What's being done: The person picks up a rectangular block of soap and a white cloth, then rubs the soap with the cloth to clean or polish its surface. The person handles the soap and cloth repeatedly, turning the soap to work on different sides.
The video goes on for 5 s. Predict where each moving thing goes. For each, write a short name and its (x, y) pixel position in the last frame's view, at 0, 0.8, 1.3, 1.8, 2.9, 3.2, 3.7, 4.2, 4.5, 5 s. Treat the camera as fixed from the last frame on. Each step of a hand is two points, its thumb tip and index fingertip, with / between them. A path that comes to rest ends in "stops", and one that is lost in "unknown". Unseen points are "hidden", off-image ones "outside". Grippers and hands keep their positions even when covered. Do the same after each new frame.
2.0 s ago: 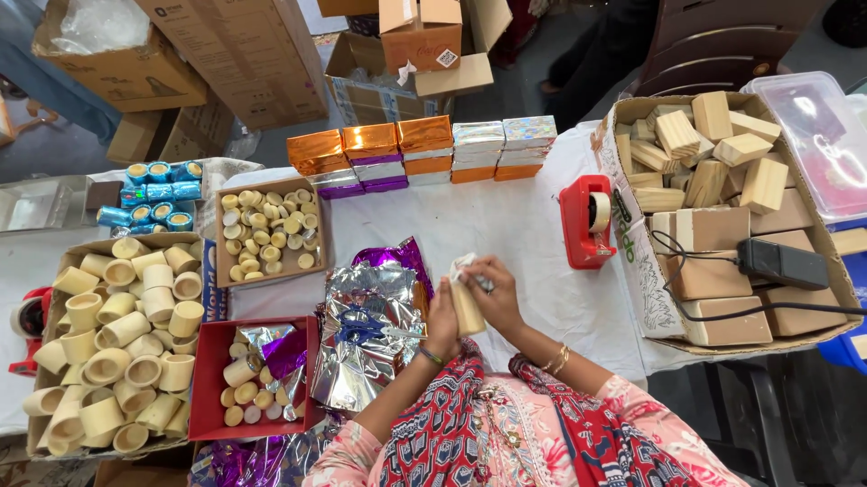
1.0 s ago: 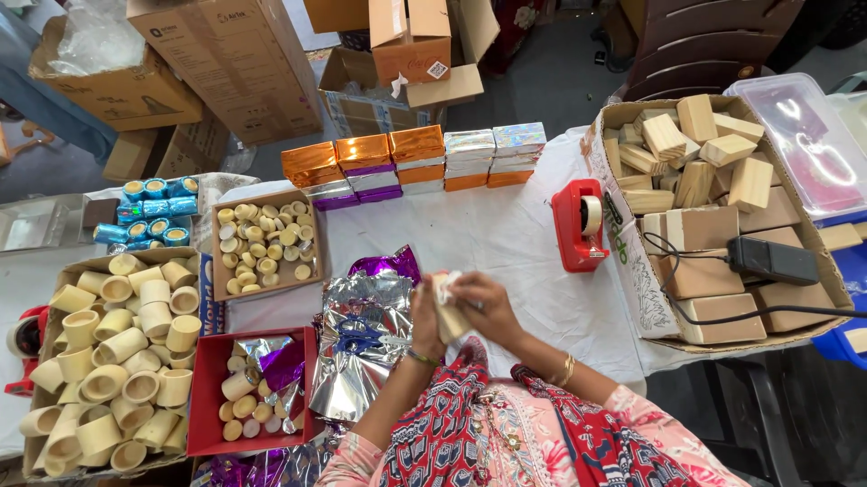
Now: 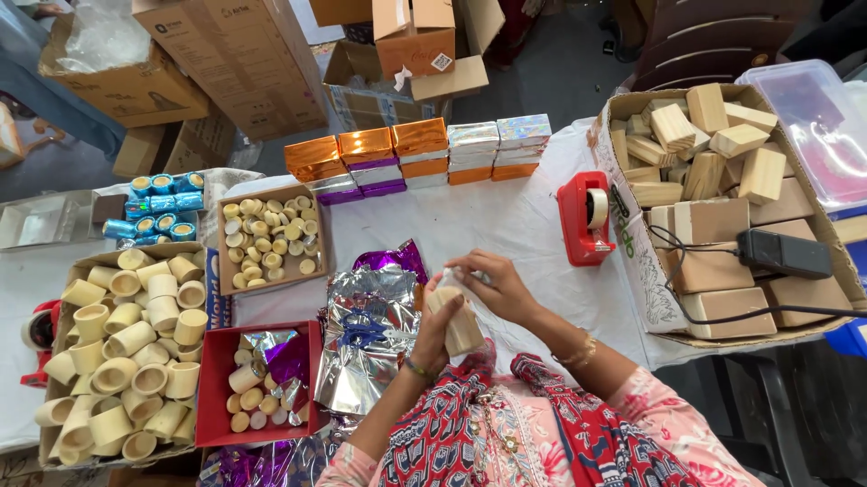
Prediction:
pale rectangular soap block: (455, 321) (467, 312) (461, 300) (451, 288) (444, 290) (440, 283) (463, 309) (465, 308) (449, 291) (463, 307)
small white cloth: (450, 279) (530, 413) (454, 266) (449, 302) (454, 311) (445, 309) (447, 274) (458, 264) (442, 291) (453, 269)
left hand: (460, 296)/(453, 277) (455, 292)/(475, 276) (437, 272)/(451, 255) (434, 271)/(456, 269) (427, 276)/(445, 272) (425, 273)/(445, 269) (444, 283)/(459, 270) (439, 285)/(454, 277) (428, 278)/(446, 272) (439, 285)/(455, 278)
right hand: (458, 281)/(449, 272) (559, 424)/(572, 426) (460, 291)/(450, 278) (463, 297)/(458, 287) (457, 316)/(449, 309) (455, 305)/(449, 296) (444, 289)/(437, 256) (456, 277)/(459, 239) (449, 298)/(434, 273) (453, 282)/(451, 250)

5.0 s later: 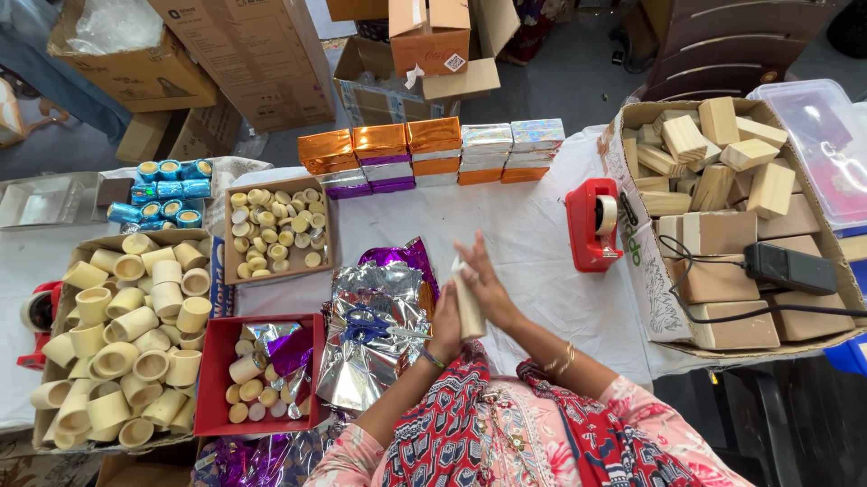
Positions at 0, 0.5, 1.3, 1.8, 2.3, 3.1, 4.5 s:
pale rectangular soap block: (467, 306) (472, 298) (464, 293) (446, 260) (452, 239) (465, 256) (455, 256)
small white cloth: (461, 266) (464, 260) (463, 264) (450, 275) (449, 218) (463, 227) (449, 260)
left hand: (444, 283)/(460, 277) (449, 273)/(464, 273) (440, 269)/(452, 263) (427, 252)/(439, 247) (433, 212)/(446, 211) (443, 228)/(456, 224) (435, 242)/(450, 235)
right hand: (460, 279)/(459, 247) (468, 266)/(462, 243) (466, 270)/(463, 243) (461, 272)/(461, 242) (457, 225)/(448, 200) (473, 235)/(463, 209) (462, 258)/(466, 223)

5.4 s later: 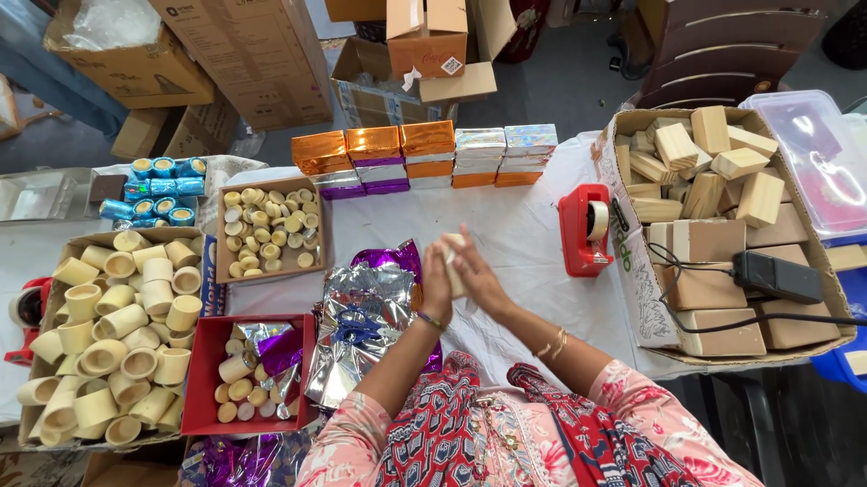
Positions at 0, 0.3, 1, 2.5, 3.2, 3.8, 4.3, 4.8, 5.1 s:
pale rectangular soap block: (452, 265) (449, 254) (453, 264) (471, 263) (455, 257) (462, 264) (451, 258) (468, 281) (456, 263)
small white cloth: (450, 256) (447, 266) (458, 254) (469, 255) (457, 267) (463, 242) (457, 264) (464, 245) (453, 274)
left hand: (434, 244)/(449, 241) (431, 242)/(446, 237) (433, 244)/(449, 239) (452, 242)/(464, 235) (441, 246)/(454, 242) (443, 244)/(454, 240) (437, 244)/(454, 248) (447, 252)/(470, 262) (439, 251)/(464, 258)
right hand: (454, 257)/(449, 230) (454, 259)/(455, 230) (470, 250)/(465, 226) (473, 256)/(456, 237) (464, 252)/(453, 234) (466, 244)/(473, 208) (460, 257)/(463, 229) (461, 252)/(475, 215) (456, 268)/(456, 233)

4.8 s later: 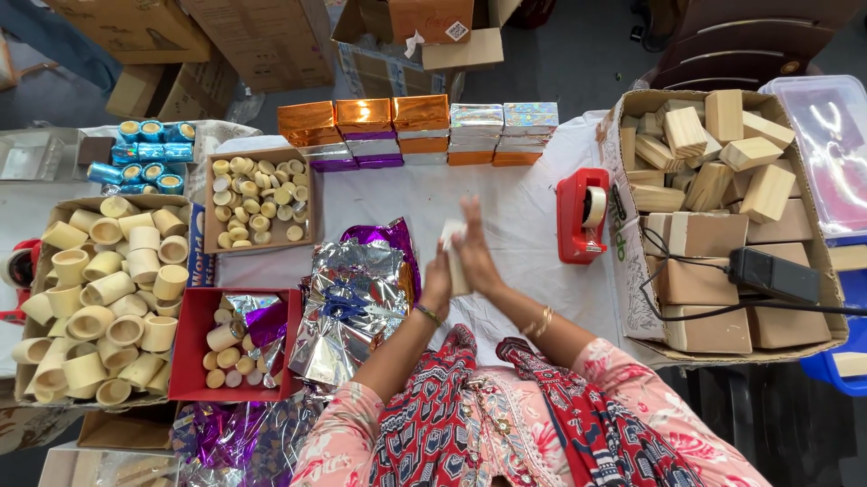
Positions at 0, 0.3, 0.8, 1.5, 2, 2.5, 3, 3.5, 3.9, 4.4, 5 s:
pale rectangular soap block: (457, 268) (445, 250) (461, 256) (454, 252) (455, 261) (463, 270) (445, 246) (451, 242) (447, 243) (454, 260) (455, 260)
small white cloth: (452, 234) (439, 264) (460, 220) (449, 222) (461, 236) (463, 235) (452, 259) (460, 259) (457, 255) (457, 234) (458, 233)
left hand: (436, 239)/(460, 249) (428, 237)/(454, 244) (450, 237)/(463, 238) (478, 269)/(458, 248) (442, 241)/(452, 235) (449, 247)/(450, 232) (431, 235)/(433, 221) (439, 236)/(442, 220) (434, 234)/(442, 220) (432, 239)/(440, 225) (434, 242)/(438, 228)
right hand: (449, 242)/(465, 203) (442, 258)/(445, 222) (462, 221)/(455, 212) (452, 215)/(455, 209) (460, 237)/(469, 202) (458, 234)/(481, 197) (451, 245)/(467, 207) (454, 252)/(470, 209) (452, 251)/(469, 210) (445, 242)/(473, 195) (448, 238)/(478, 195)

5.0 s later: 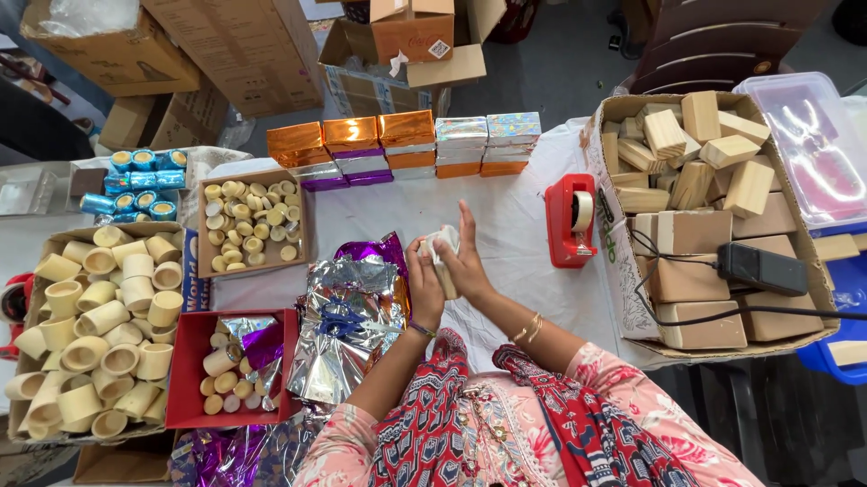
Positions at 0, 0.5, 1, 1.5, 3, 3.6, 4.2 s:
pale rectangular soap block: (443, 268) (430, 246) (433, 256) (447, 279) (450, 270) (423, 244) (446, 256)
small white cloth: (444, 241) (439, 251) (444, 265) (443, 245) (448, 236) (433, 259) (456, 226)
left hand: (421, 251)/(425, 237) (418, 246)/(421, 234) (422, 254)/(425, 243) (424, 264)/(427, 253) (426, 253)/(430, 239) (413, 243)/(417, 229) (445, 250)/(442, 240)
right hand: (435, 246)/(461, 203) (437, 251)/(456, 214) (436, 260)/(452, 224) (434, 253)/(449, 219) (440, 241)/(455, 208) (434, 254)/(443, 223) (453, 223)/(445, 216)

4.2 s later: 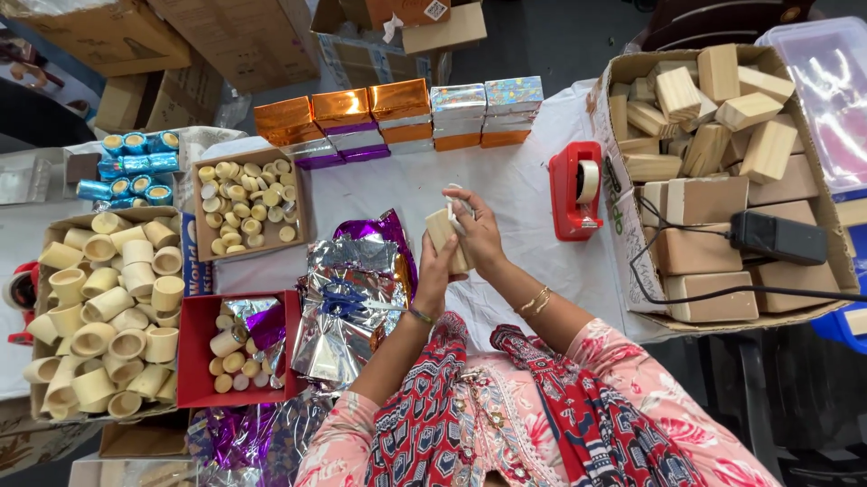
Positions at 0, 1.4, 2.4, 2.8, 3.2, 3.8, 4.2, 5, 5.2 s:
pale rectangular soap block: (447, 241) (425, 222) (455, 256) (446, 268) (460, 238) (447, 233) (442, 228) (445, 252) (453, 258)
small white cloth: (457, 210) (421, 240) hidden hidden (423, 247) (414, 268) (415, 266) (445, 215) (461, 222)
left hand: (446, 235)/(443, 224) (415, 237)/(428, 218) (433, 244)/(456, 246) (424, 248)/(449, 249) (428, 252)/(446, 242) (418, 248)/(434, 233) (417, 238)/(437, 226) (427, 246)/(443, 246) (434, 245)/(450, 241)
right hand: (453, 207)/(445, 199) (423, 266)/(406, 238) (445, 225)/(426, 223) (440, 244)/(419, 233) (439, 258)/(416, 238) (421, 262)/(404, 234) (419, 252)/(402, 231) (427, 251)/(425, 245) (436, 221)/(442, 225)

